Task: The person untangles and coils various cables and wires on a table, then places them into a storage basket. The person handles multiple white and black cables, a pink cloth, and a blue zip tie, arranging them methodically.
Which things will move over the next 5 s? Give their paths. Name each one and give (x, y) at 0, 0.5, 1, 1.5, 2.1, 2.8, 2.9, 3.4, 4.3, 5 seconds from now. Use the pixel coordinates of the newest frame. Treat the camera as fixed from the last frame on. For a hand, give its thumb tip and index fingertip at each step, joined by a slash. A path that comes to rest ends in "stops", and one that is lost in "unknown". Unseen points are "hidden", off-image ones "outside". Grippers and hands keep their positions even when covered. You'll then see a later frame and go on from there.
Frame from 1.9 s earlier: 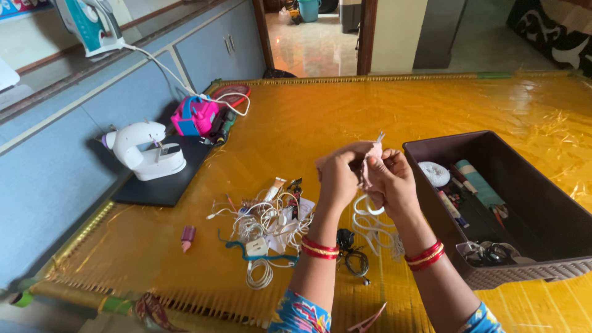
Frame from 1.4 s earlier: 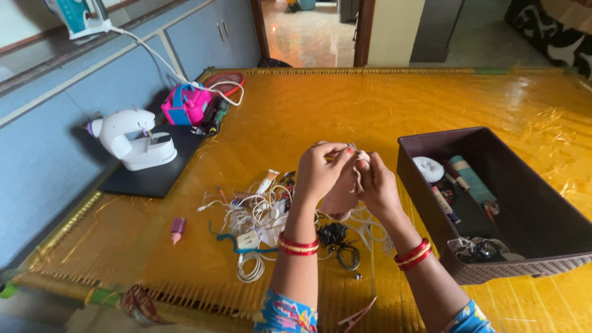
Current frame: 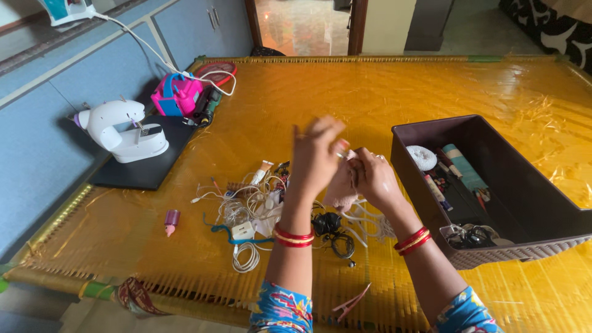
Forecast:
pink cloth: (341, 185) (354, 166) (366, 170) (344, 158) (369, 179) (359, 175) (361, 175) (358, 180) (335, 171) (355, 161)
thick white cable: (359, 215) (352, 208) (359, 215) (356, 212) (350, 207) (349, 212) (351, 213) (350, 214) (351, 219) (342, 207)
left hand: (342, 138)/(339, 128) (329, 163)/(324, 162) (351, 174)/(334, 155) (332, 165)/(337, 174) (348, 169)/(355, 188) (332, 173)/(339, 174) (337, 174)/(343, 179) (334, 167)/(340, 179) (332, 175)/(327, 151) (329, 172)/(332, 173)
right hand: (352, 162)/(356, 161) (375, 146)/(368, 146) (399, 134)/(359, 157) (359, 155)/(349, 161) (376, 144)/(369, 150) (373, 152)/(364, 144) (368, 166)/(362, 151) (371, 167)/(376, 159) (334, 177)/(338, 168) (354, 162)/(360, 156)

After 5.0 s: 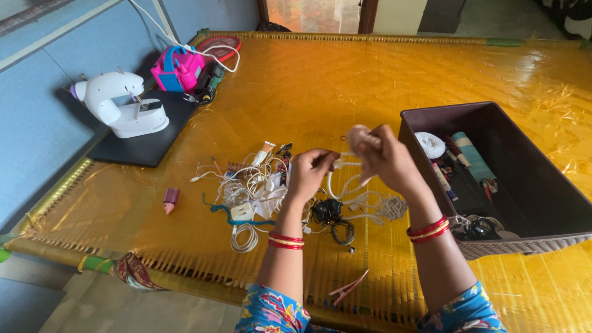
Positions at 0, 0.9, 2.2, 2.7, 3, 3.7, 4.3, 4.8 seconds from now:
pink cloth: (363, 145) (347, 157) (369, 139) (351, 148) (361, 142) (351, 145) (373, 139) (357, 145)
thick white cable: (347, 192) (353, 196) (348, 139) (362, 198) (340, 136) (350, 196) (348, 136) (356, 185)
left hand: (334, 156)/(338, 158) (330, 151)/(333, 151) (290, 146)/(293, 143) (332, 161)/(335, 154) (310, 146)/(311, 144) (345, 155)/(340, 151) (300, 144)/(300, 138) (337, 154)/(340, 149)
right hand: (362, 146)/(368, 141) (341, 165)/(347, 139) (366, 141)/(372, 134) (356, 149)/(351, 137) (362, 142)/(365, 132) (356, 146)/(353, 134) (379, 139)/(378, 128) (356, 144)/(357, 134)

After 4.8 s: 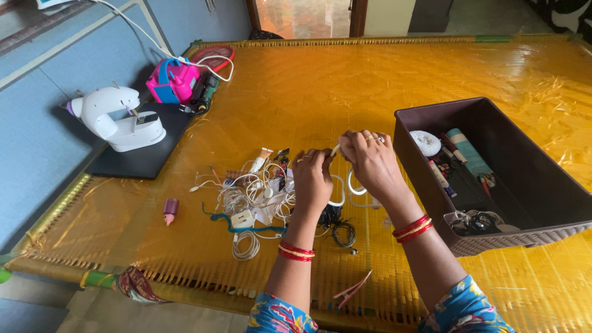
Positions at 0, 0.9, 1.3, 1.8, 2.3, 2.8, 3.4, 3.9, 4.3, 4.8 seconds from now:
pink cloth: (347, 148) (351, 144) (337, 152) (364, 139) (338, 150) (351, 145) (344, 151) (360, 140) (358, 141) (341, 149)
thick white cable: (348, 188) (324, 139) (400, 137) (317, 144) (341, 197) (322, 141) (251, 189) (344, 155) (342, 174) (319, 175)
left hand: (328, 158)/(330, 153) (286, 151)/(289, 148) (321, 159)/(326, 141) (275, 150)/(275, 148) (328, 156)/(329, 149) (297, 152)/(303, 149) (331, 156)/(322, 137) (333, 158)/(333, 160) (340, 167)/(333, 161) (314, 155)/(319, 156)
right hand: (346, 147)/(346, 137) (349, 142)/(350, 136) (334, 153)/(334, 140) (361, 135)/(364, 128) (340, 152)/(337, 142) (346, 141)/(351, 133) (345, 150)/(345, 144) (362, 138)/(357, 134) (361, 139)/(358, 140) (345, 146)/(346, 146)

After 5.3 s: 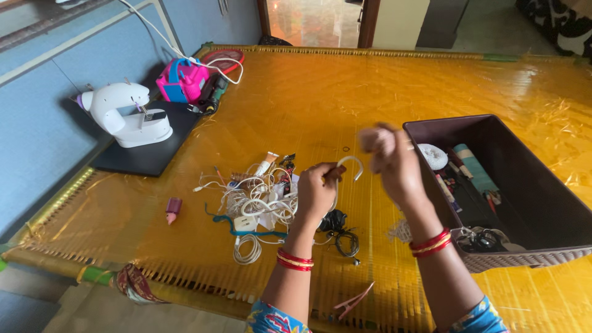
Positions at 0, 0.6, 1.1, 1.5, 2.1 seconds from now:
pink cloth: (377, 145) (355, 168) (359, 187) (388, 181) (381, 190)
thick white cable: (335, 190) (329, 206) (293, 200) (314, 191) (351, 204)
left hand: (338, 169)/(342, 168) (330, 168)/(335, 167) (343, 166)/(341, 161) (368, 198)/(376, 190) (355, 178)/(358, 175)
right hand: (378, 146)/(377, 129) (347, 171)/(354, 157) (368, 170)/(361, 170) (403, 162)/(379, 160) (375, 188)/(369, 181)

